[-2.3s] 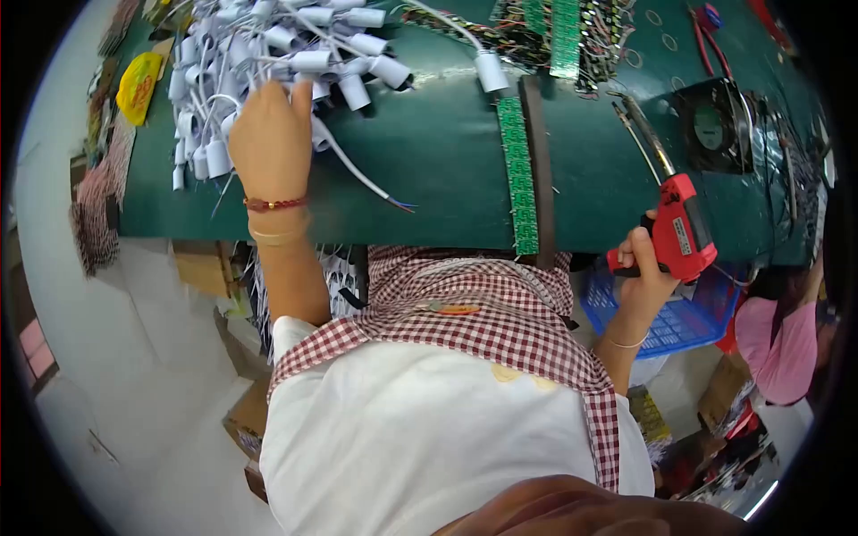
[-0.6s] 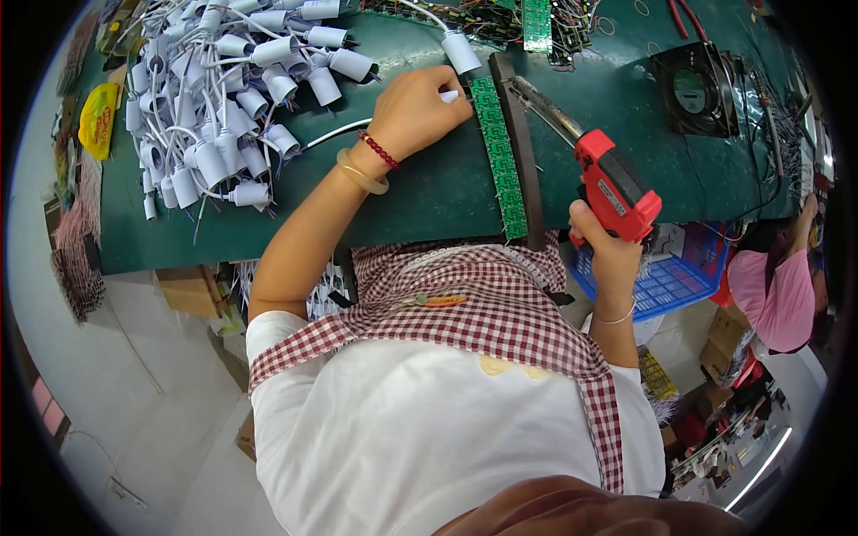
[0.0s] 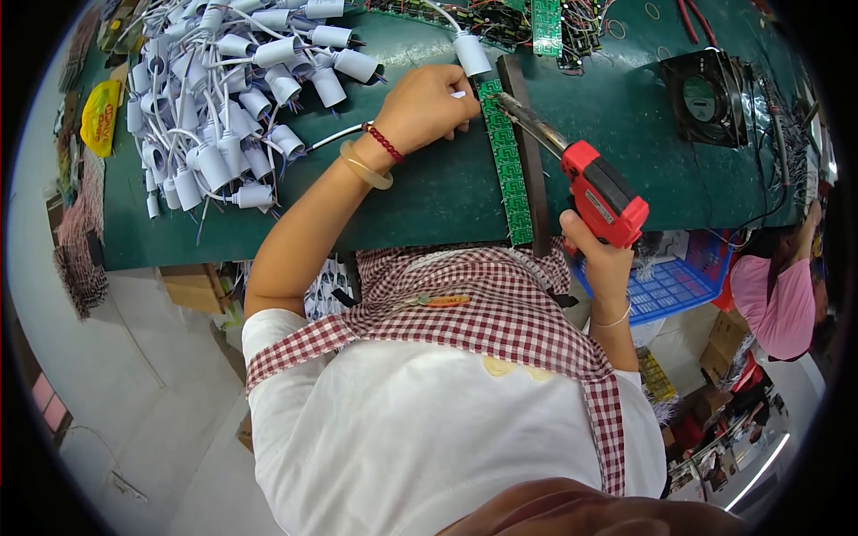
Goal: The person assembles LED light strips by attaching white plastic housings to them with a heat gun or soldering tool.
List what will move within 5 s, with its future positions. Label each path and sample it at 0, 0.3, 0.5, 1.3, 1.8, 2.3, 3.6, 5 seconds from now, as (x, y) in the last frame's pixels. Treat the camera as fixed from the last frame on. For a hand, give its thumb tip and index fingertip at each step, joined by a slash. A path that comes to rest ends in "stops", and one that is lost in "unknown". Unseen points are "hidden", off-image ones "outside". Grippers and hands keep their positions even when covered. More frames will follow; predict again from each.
red soldering gun: (599, 190) (592, 189) (594, 192) (595, 200) (589, 201) (616, 200) (638, 205) (634, 187)
white lamp socket with cord: (457, 95) (459, 94) (460, 94) (464, 92) (464, 92) (463, 92) (452, 108) (481, 75)
white lamp socket with cord: (275, 52) (275, 52) (275, 52) (275, 52) (275, 52) (275, 52) (275, 52) (283, 32)
left hand: (474, 104)/(466, 108) (471, 106)/(463, 109) (472, 106)/(464, 110) (476, 105)/(464, 110) (478, 105)/(466, 110) (476, 104)/(463, 111) (428, 135)/(412, 127) (282, 58)/(281, 47)
right hand: (563, 215)/(577, 198) (559, 216)/(571, 200) (556, 219)/(569, 205) (564, 215)/(575, 209) (560, 215)/(571, 213) (579, 218)/(593, 196) (596, 219)/(608, 200) (608, 208)/(622, 184)

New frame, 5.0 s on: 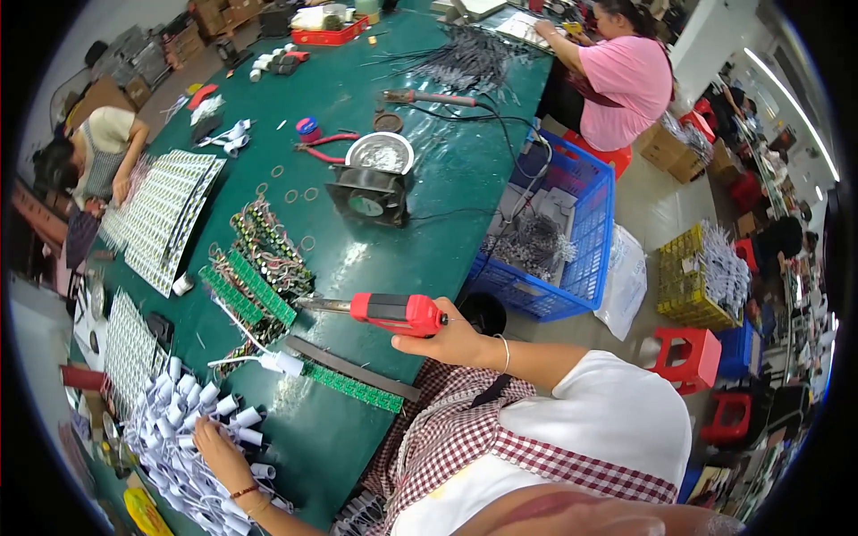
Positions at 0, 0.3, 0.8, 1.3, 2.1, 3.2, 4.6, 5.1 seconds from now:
red soldering gun: (394, 312) (378, 316) (401, 293) (424, 306) (415, 344) (424, 323) (423, 336) (425, 335)
white lamp socket with cord: (205, 423) (285, 414) (299, 392) (306, 391) (304, 387) (302, 385) (305, 388) (306, 391)
left hand: (222, 433)/(215, 427) (291, 414)/(287, 403) (314, 376)/(313, 375) (317, 381)/(314, 382) stops
right hand: (395, 343)/(392, 319) (374, 353)/(381, 345) (394, 339)/(386, 318) (419, 346)/(409, 327) (416, 375)/(415, 364) (426, 359)/(415, 340) (426, 370)/(416, 352) (427, 370)/(417, 352)

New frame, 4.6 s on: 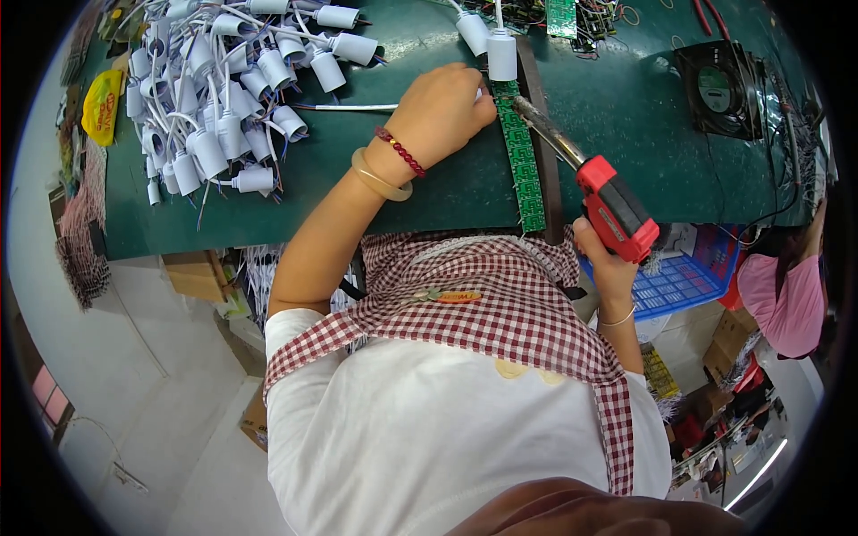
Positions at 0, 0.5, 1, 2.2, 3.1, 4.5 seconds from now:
red soldering gun: (613, 205) (613, 206) (608, 208) (620, 208) (624, 208) (653, 214)
white lamp socket with cord: (479, 94) (478, 98) (481, 97) (478, 92) (479, 92) (531, 66)
left hand: (485, 99)/(470, 97) (484, 103)/(473, 98) (483, 100)/(473, 95) (483, 95)/(470, 93) (481, 96)/(467, 92) (502, 99)/(530, 103)
right hand: (575, 223)/(589, 202) (574, 224)/(588, 202) (574, 222)/(580, 223) (581, 225)/(593, 200) (585, 223)/(597, 200) (622, 215)/(626, 223)

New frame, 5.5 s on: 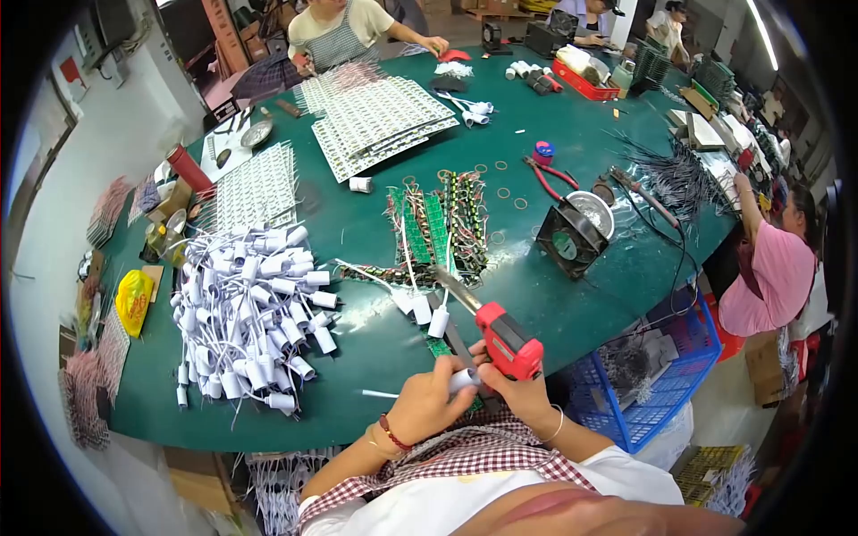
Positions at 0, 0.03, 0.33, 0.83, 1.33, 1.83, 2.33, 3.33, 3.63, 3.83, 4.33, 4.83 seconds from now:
red soldering gun: (507, 339) (506, 339) (495, 351) (495, 351) (546, 347) (551, 358) (555, 372) (529, 382) (527, 385) (527, 386) (528, 385) (539, 382)
white lamp socket with cord: (463, 382) (463, 382) (443, 387) (440, 383) (418, 360) (415, 365) (413, 353) stops
left hand: (467, 387)/(455, 359) (475, 393)/(464, 363) (454, 380)/(451, 380) (454, 380)/(451, 378) (429, 358)/(428, 356) (424, 360)/(421, 360) (423, 349)/(418, 349) stops
right hand: (485, 363)/(487, 349) (478, 365)/(480, 350) (471, 381)/(475, 366) (472, 379)/(480, 361) (518, 371)/(524, 366) (523, 382)/(529, 366) (531, 398)/(534, 380) (509, 404)/(513, 395) (508, 404)/(512, 395) (507, 407)/(510, 397) (509, 405)/(512, 395) (515, 406)/(518, 393)

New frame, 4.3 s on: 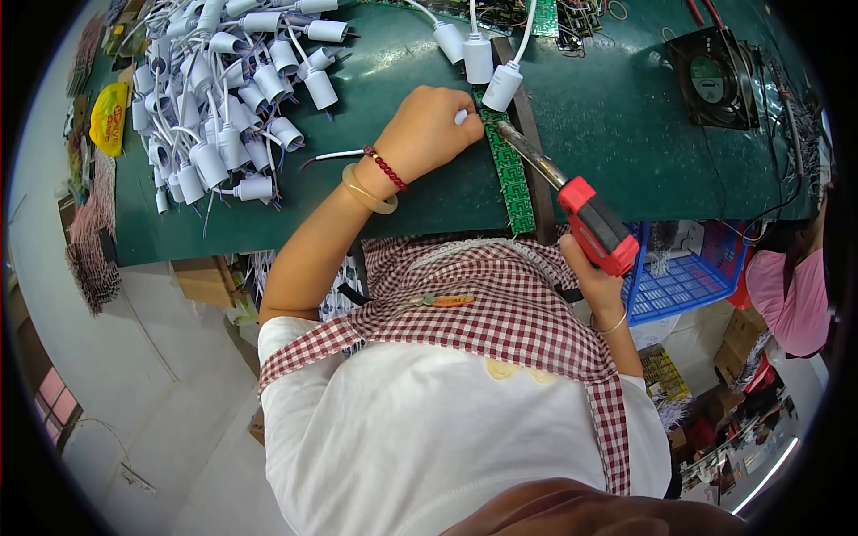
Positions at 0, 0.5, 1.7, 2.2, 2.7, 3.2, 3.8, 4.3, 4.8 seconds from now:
red soldering gun: (595, 224) (608, 227) (611, 230) (632, 226) (640, 225) (649, 225) (644, 232) (619, 237) (642, 214)
white lamp socket with cord: (460, 117) (460, 118) (460, 120) (460, 104) (452, 97) stops
white lamp socket with cord: (320, 88) (320, 88) (320, 88) (320, 88) (320, 88) (339, 73) (458, 140) (462, 138) (482, 176)
left hand: (473, 118)/(467, 116) (473, 117)/(467, 117) (473, 121)/(461, 118) (447, 110)/(475, 95) (312, 85)/(303, 75) (335, 78)/(354, 56) (474, 142)/(461, 133) (478, 136)/(465, 135) (508, 171)/(500, 173)
right hand: (563, 238)/(571, 226) (568, 241)/(577, 226) (574, 243)/(583, 225) (593, 236)/(603, 213) (599, 235)/(609, 214) (605, 231)/(615, 211) (602, 241)/(612, 218) (581, 251)/(591, 229) (578, 233)/(602, 193)

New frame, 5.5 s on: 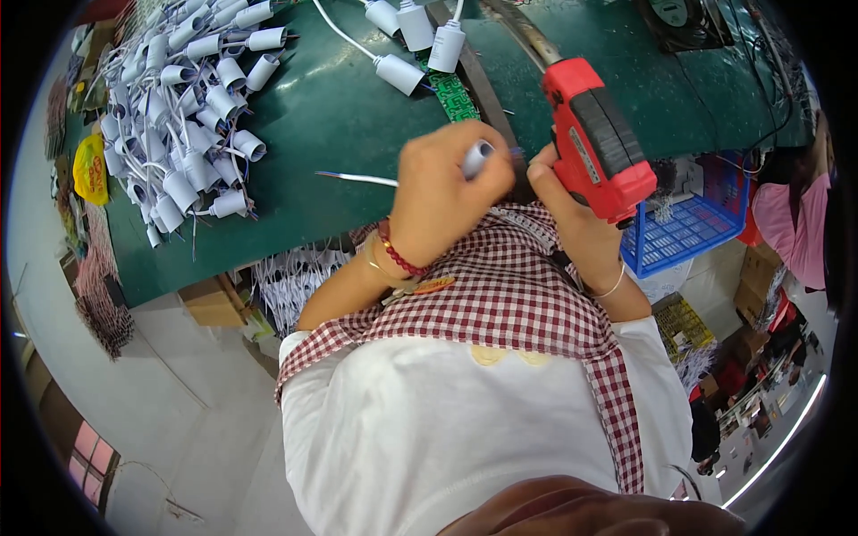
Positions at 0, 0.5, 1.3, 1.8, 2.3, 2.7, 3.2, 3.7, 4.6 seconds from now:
red soldering gun: (594, 137) (600, 183) (594, 190) (609, 193) (600, 189) (597, 190) (613, 185) (614, 185) (584, 173)
white lamp socket with cord: (476, 158) (418, 111) (420, 111) (422, 111) (422, 111) (422, 111) (421, 112) (424, 109) (408, 123)
left hand: (499, 153)/(492, 151) (434, 105)/(426, 104) stops
right hand: (539, 164)/(543, 156) (561, 208)/(570, 188) (556, 209)/(563, 196) (564, 212)/(570, 198) (560, 210)/(565, 197) (559, 213)/(565, 196) (573, 206)/(579, 180) (567, 211)/(574, 190) (551, 195)/(561, 183)

